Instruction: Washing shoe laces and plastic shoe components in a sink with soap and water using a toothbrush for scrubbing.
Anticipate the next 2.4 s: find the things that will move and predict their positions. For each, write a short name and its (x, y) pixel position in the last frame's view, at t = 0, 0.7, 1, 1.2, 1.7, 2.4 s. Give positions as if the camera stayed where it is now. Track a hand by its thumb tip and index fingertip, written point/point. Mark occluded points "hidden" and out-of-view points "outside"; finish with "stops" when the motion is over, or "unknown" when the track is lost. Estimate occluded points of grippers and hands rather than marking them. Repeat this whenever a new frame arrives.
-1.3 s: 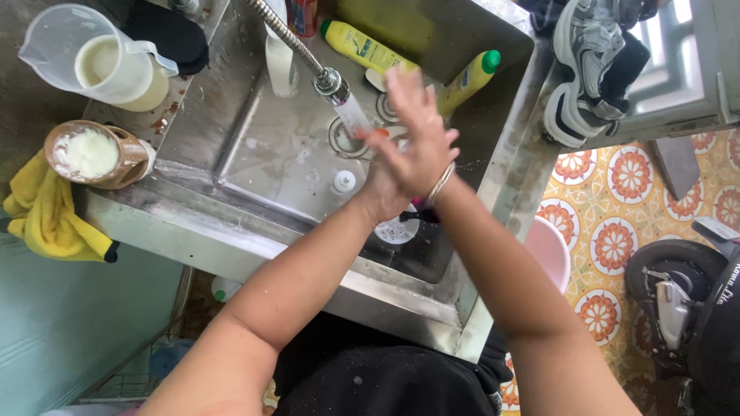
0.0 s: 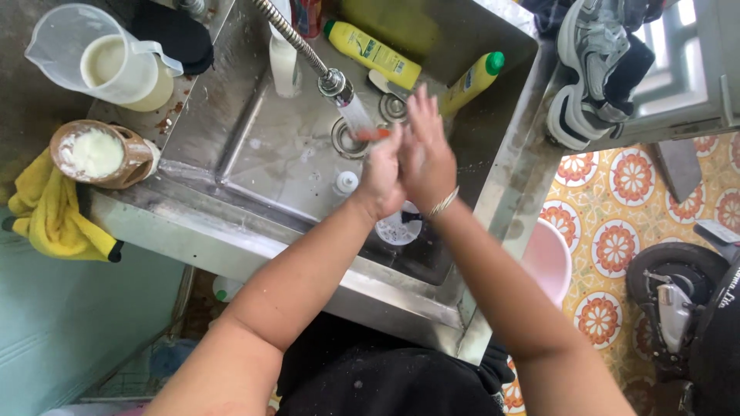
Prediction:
bunch of white shoelaces: hidden hidden (437, 156) (444, 162) (399, 129) (382, 126)
left hand: (399, 124)/(431, 114) (392, 121)/(425, 117) (382, 109)/(427, 130) (368, 115)/(377, 126) (358, 116)/(354, 80) (356, 120)/(359, 74)
right hand: (403, 132)/(406, 94) (397, 133)/(400, 91) (424, 145)/(424, 133) (466, 129)/(448, 148) (391, 116)/(403, 117) (415, 86)/(378, 99)

